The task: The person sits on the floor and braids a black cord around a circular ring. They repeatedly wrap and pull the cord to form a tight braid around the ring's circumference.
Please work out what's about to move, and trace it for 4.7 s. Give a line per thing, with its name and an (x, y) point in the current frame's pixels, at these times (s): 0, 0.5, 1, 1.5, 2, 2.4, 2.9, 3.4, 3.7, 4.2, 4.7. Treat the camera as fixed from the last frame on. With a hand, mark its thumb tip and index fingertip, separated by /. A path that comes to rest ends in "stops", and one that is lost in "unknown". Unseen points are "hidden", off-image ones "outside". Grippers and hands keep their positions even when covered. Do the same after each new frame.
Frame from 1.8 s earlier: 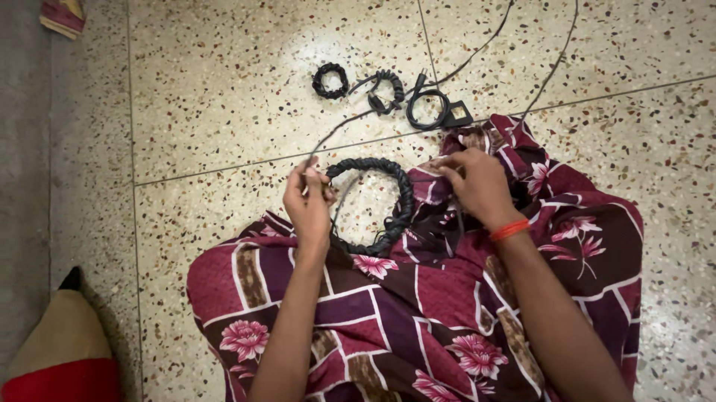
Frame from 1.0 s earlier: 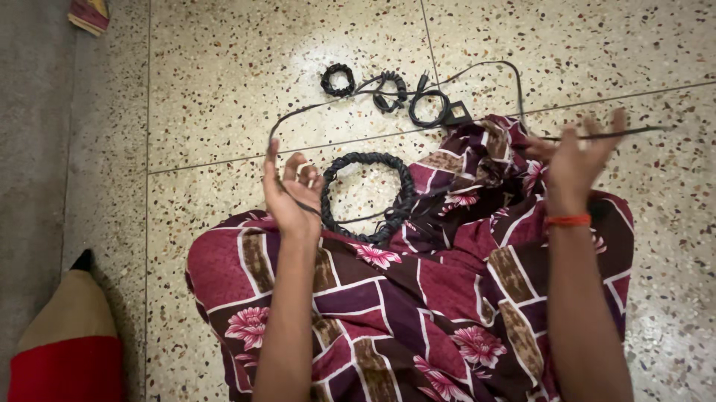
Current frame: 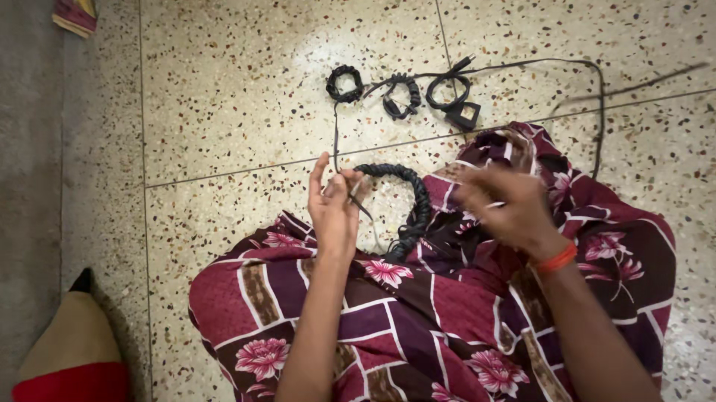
long black cord: (481, 69) (488, 60) (592, 76) (586, 102) (579, 124) (596, 135) (521, 154) (535, 151) (547, 142) (557, 146) (350, 148)
left hand: (339, 178)/(327, 157) (312, 171)/(308, 147) (429, 239)/(418, 204) (403, 210)/(408, 201) (403, 211)/(411, 199) (422, 220)/(423, 205) (401, 190)/(416, 199) (424, 202)/(424, 200) (439, 219)/(433, 221) (419, 202)/(424, 188) (371, 181)/(382, 177)
right hand: (459, 192)/(460, 181) (509, 180)/(489, 191) (611, 147)/(585, 147) (556, 141)/(553, 133) (527, 144)/(516, 144) (548, 139)/(560, 127) (459, 173)/(451, 168) (495, 145)/(488, 134) (488, 151)/(495, 127) (475, 151)/(481, 131) (431, 191)/(420, 183)

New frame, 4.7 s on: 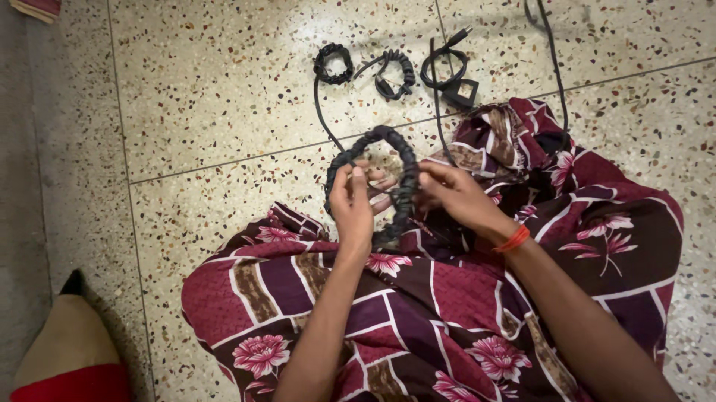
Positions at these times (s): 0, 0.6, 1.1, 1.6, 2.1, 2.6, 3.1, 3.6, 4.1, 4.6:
large black braided ring: (373, 188) (365, 190) (370, 194) (367, 196) (332, 195) (341, 196) (342, 195) (365, 192) (350, 188) (339, 192)
long black cord: (333, 136) (303, 112) (286, 130) (287, 152) (448, 127) (446, 123) (446, 140) (344, 128) (506, 84) (550, 102)
left hand: (357, 170)/(369, 165) (384, 183)/(389, 181) (397, 186)/(396, 188) (410, 195)/(407, 191) (368, 173)/(365, 171) (390, 188)/(363, 183) (387, 189)/(373, 176) (412, 200)/(397, 183) (393, 190)/(369, 177) (383, 185)/(357, 173)
right hand: (420, 178)/(409, 170) (416, 198)/(402, 175) (416, 203)/(407, 184) (421, 185)/(411, 182) (573, 105)/(547, 109) (502, 134)/(493, 119) (527, 131)/(506, 125) (408, 200)/(394, 176) (579, 101)/(570, 103) (651, 102)/(635, 104)

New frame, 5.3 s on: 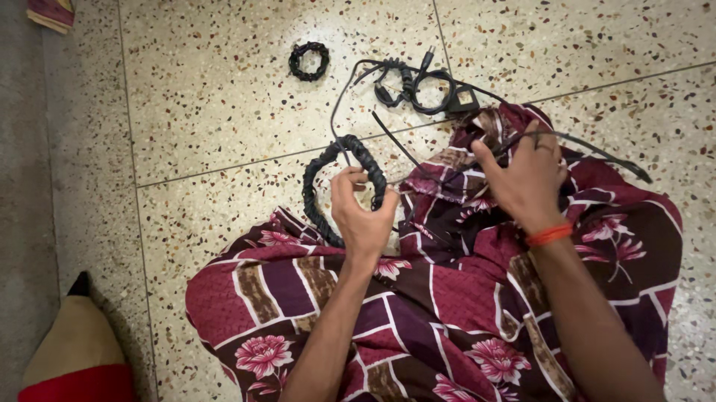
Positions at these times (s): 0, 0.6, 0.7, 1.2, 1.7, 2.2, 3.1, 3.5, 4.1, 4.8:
large black braided ring: (346, 192) (348, 193) (347, 195) (329, 190) (323, 189) (342, 192) (350, 188) (355, 184) (369, 191) (394, 213)
long black cord: (537, 134) (510, 151) (506, 150) (457, 156) (513, 135) (499, 136) (638, 147) (591, 129) (543, 143) (546, 106)
left hand: (386, 188)/(365, 179) (394, 191)/(372, 182) (391, 191)/(370, 182) (365, 181)/(347, 173) (362, 178)/(344, 172) (386, 191)/(368, 179) (391, 187)/(371, 173) (373, 201)/(370, 153) (394, 207)/(397, 167) (424, 225)/(425, 202)
right hand: (477, 144)/(542, 116) (437, 202)/(454, 208) (413, 205)/(417, 186) (481, 156)/(478, 158) (666, 127)/(689, 98) (416, 178)/(412, 146) (569, 107)/(618, 62) (423, 217)/(412, 182) (477, 151)/(467, 150) (441, 161)/(436, 156)

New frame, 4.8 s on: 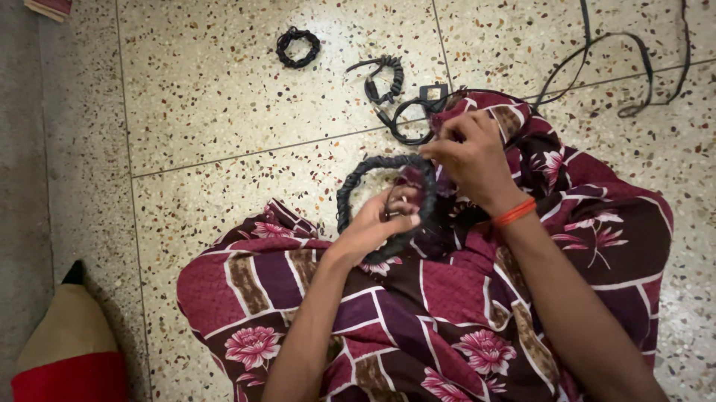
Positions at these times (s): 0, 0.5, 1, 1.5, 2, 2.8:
large black braided ring: (386, 208) (360, 187) (376, 212) (389, 217) (381, 195) (367, 186)
long black cord: (537, 100) (539, 102) (512, 102) (486, 87) (505, 86) (498, 75)
left hand: (416, 220)/(417, 196) (360, 168)/(378, 173) (406, 190)/(420, 204) (434, 254)/(428, 221) (426, 213)/(415, 182) (415, 192)/(405, 195)
right hand: (432, 156)/(427, 150) (418, 174)/(412, 173) (445, 145)/(447, 127) (398, 198)/(386, 178) (428, 149)/(433, 135) (408, 175)/(391, 168)

